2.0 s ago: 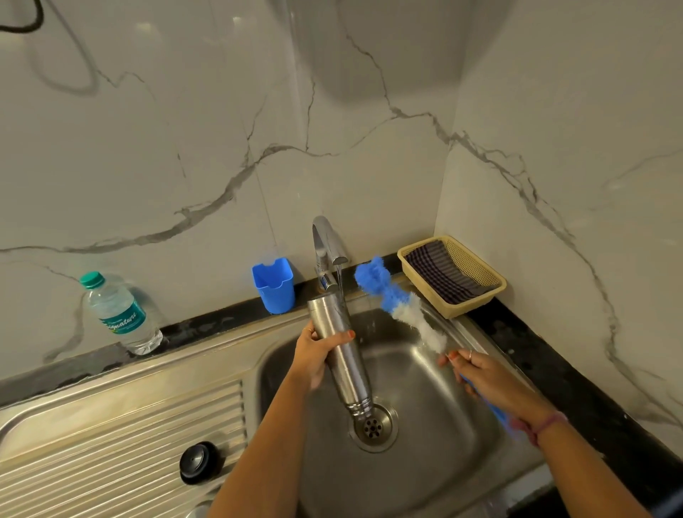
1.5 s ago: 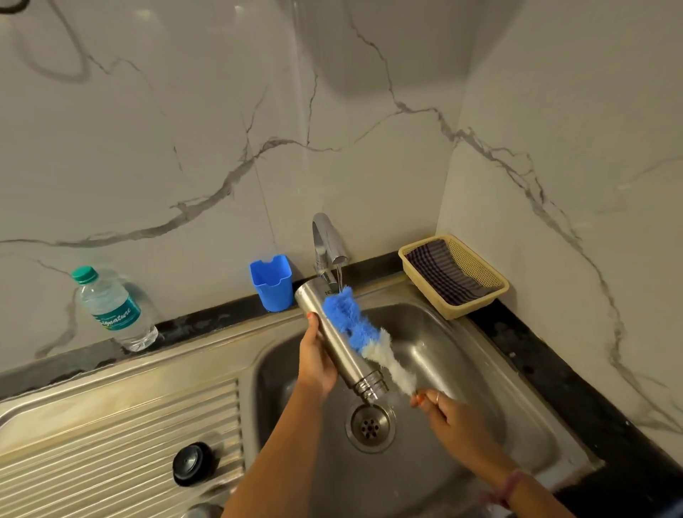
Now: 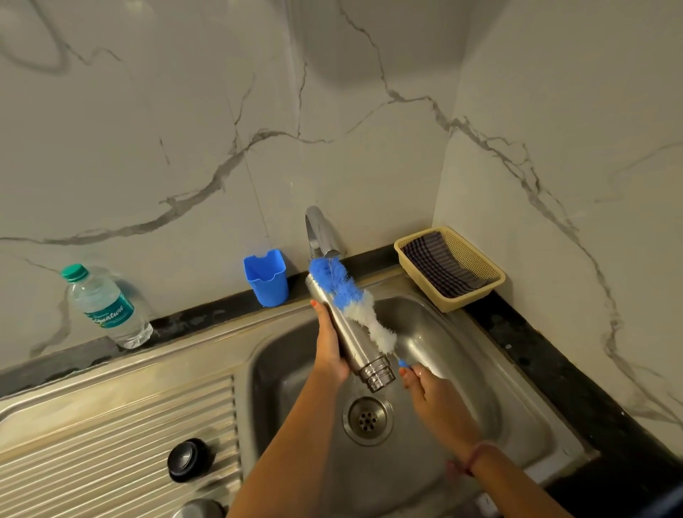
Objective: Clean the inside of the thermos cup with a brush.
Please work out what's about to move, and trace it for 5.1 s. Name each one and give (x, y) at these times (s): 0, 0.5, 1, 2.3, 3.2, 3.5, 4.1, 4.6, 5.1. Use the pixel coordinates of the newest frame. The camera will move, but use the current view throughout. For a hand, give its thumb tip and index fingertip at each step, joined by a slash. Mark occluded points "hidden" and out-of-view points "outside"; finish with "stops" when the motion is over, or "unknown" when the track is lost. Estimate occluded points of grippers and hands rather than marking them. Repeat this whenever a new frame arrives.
stainless steel thermos: (349, 331) (348, 326) (358, 331) (354, 342) (331, 325) (353, 333) (357, 340) (353, 341) (352, 343)
blue and white bottle brush: (363, 312) (366, 314) (360, 297) (372, 317) (389, 369) (367, 313) (374, 315) (368, 301) (369, 304)
left hand: (321, 299)/(350, 307) (325, 299)/(345, 302) (333, 301)/(360, 307) (326, 314)/(356, 324) (323, 306)/(346, 312) (338, 310)/(358, 317) (343, 315)/(366, 328) (342, 317)/(365, 328) (337, 318)/(362, 330)
right hand: (403, 374)/(403, 389) (409, 373)/(406, 382) (401, 351)/(401, 360) (409, 377)/(414, 400) (434, 450)/(436, 471) (407, 373)/(411, 395) (412, 378)/(418, 404) (400, 356)/(408, 383) (402, 357)/(410, 386)

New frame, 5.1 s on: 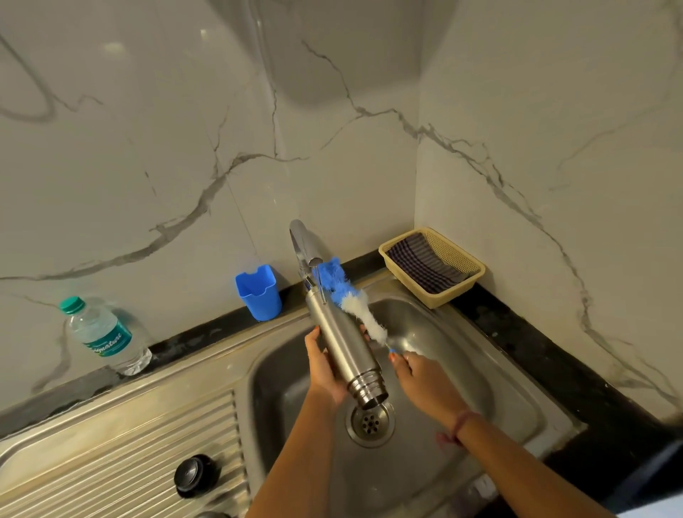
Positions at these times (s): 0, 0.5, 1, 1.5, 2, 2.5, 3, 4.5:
stainless steel thermos: (345, 346) (343, 337) (348, 334) (344, 338) (351, 340) (338, 335) (317, 321) (341, 342)
blue and white bottle brush: (356, 307) (354, 309) (352, 303) (361, 318) (360, 335) (372, 339) (372, 357) (357, 301)
left hand: (328, 324)/(354, 333) (333, 318)/(342, 322) (337, 310)/(348, 317) (327, 313)/(352, 322) (333, 321)/(357, 328) (315, 315)/(340, 315) (302, 313)/(325, 314) (322, 321)/(348, 332)
right hand: (392, 354)/(402, 380) (394, 363)/(405, 388) (394, 353)/(404, 378) (404, 372)/(415, 397) (410, 386)/(415, 402) (420, 393)/(425, 412) (428, 403)/(426, 410) (402, 345)/(411, 367)

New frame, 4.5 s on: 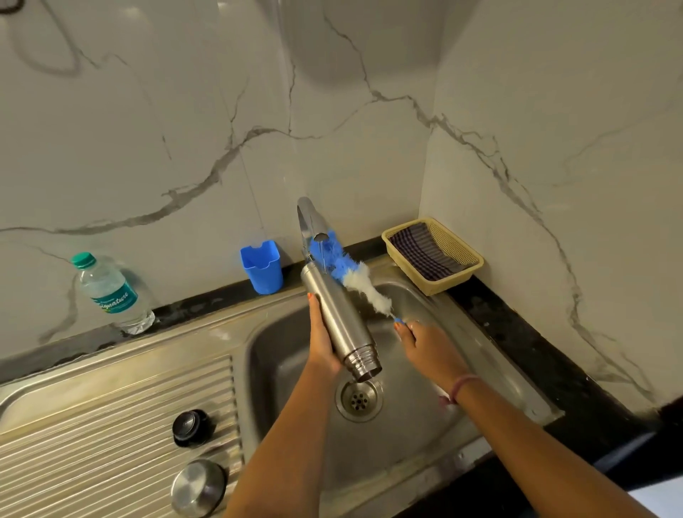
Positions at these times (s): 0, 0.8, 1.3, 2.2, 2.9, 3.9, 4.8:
stainless steel thermos: (338, 318) (346, 330) (328, 310) (329, 314) (319, 307) (328, 301) (333, 323)
blue and white bottle brush: (357, 280) (349, 290) (360, 298) (364, 323) (364, 332) (351, 290) (360, 305)
left hand: (322, 296)/(346, 310) (348, 308)/(339, 307) (318, 299)/(326, 305) (317, 291)/(335, 296) (312, 293)/(331, 296) (318, 285)/(333, 295) (318, 301)/(352, 312)
right hand: (397, 324)/(404, 345) (401, 327)/(408, 339) (400, 346)/(413, 371) (408, 376)/(417, 399) (407, 390)/(414, 412) (390, 342)/(401, 366) (405, 357)/(406, 372)

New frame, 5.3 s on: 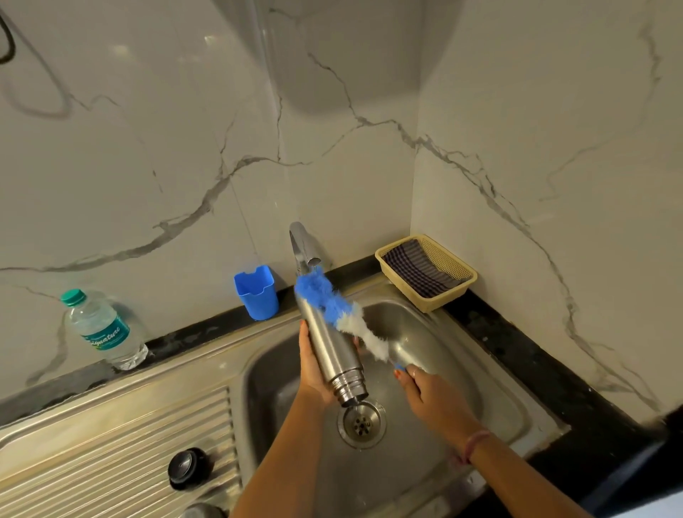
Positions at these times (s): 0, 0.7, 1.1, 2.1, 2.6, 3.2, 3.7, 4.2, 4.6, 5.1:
stainless steel thermos: (331, 343) (294, 323) (270, 333) (269, 339) (271, 337) stops
blue and white bottle brush: (352, 321) (381, 348) (370, 359) (360, 351) (362, 341) (369, 342) (368, 333) stops
left hand: (313, 321)/(347, 330) (299, 317)/(299, 323) (285, 319)/(273, 332) (281, 324)/(268, 343) (281, 317)/(273, 337) (282, 324)/(269, 340) (287, 324)/(273, 341) stops
right hand: (398, 373)/(403, 392) (422, 405)/(417, 376) (410, 410)/(401, 392) (392, 384)/(389, 361) (388, 368)/(378, 357) (392, 353)/(390, 347) (387, 340)/(386, 335) (378, 337)/(378, 335) (380, 339)/(380, 336) (382, 341)/(384, 338)

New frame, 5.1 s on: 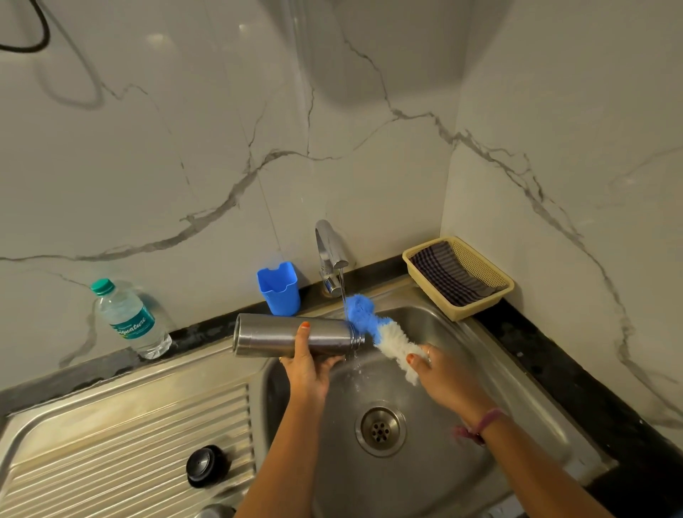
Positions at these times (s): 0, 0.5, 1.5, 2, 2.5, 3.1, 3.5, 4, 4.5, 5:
stainless steel thermos: (297, 335) (300, 331) (288, 312) (301, 305) (306, 301) (305, 289) (289, 289) (295, 289) (296, 288) (289, 292)
left hand: (313, 328)/(297, 338) (313, 327)/(301, 336) (292, 308)/(295, 315) (313, 302)/(314, 310) (312, 300)/(314, 307) (325, 292)/(315, 295) (308, 293)/(302, 296) (324, 294)/(312, 299) (322, 297)/(316, 300) (323, 290)/(312, 298)
right hand: (408, 351)/(410, 347) (407, 345)/(407, 347) (416, 338)/(413, 339) (422, 347)/(417, 343) (420, 358)/(416, 354) (416, 349)/(413, 347) (407, 357)/(405, 350) (411, 355)/(407, 347) (414, 354)/(412, 347) (408, 353)/(404, 348)

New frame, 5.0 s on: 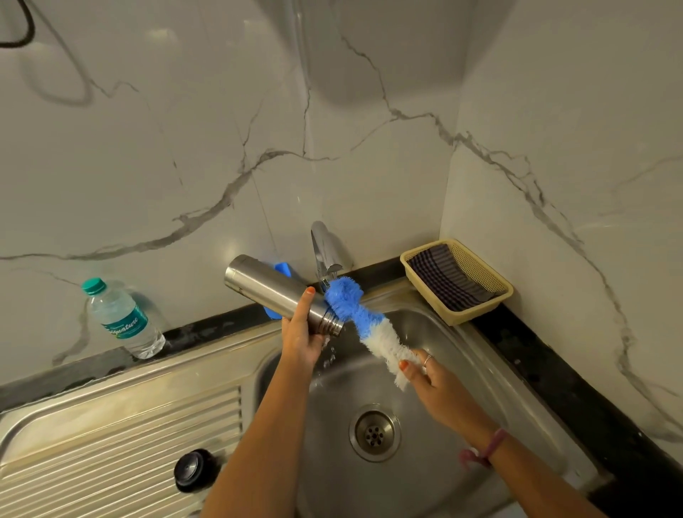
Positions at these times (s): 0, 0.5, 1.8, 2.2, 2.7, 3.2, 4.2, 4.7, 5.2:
stainless steel thermos: (283, 295) (287, 298) (287, 294) (284, 296) (286, 289) (289, 294) (298, 290) (313, 293) (324, 299)
blue and white bottle brush: (381, 337) (382, 338) (390, 325) (386, 329) (391, 326) (393, 331) (405, 328) (408, 329) (410, 336)
left hand: (317, 293)/(307, 300) (320, 303)/(311, 305) (317, 297)/(307, 299) (313, 294)/(302, 299) (309, 292)/(302, 295) (312, 290)/(309, 299) (319, 298)/(316, 290) (330, 296)/(331, 291) (306, 289)/(333, 300)
right hand: (402, 360)/(398, 354) (404, 361)/(400, 354) (409, 347)/(406, 338) (410, 352)/(403, 344) (412, 348)/(405, 343) (415, 353)/(408, 349) (429, 349)/(420, 344) (433, 354)/(425, 346) (433, 362)/(425, 351)

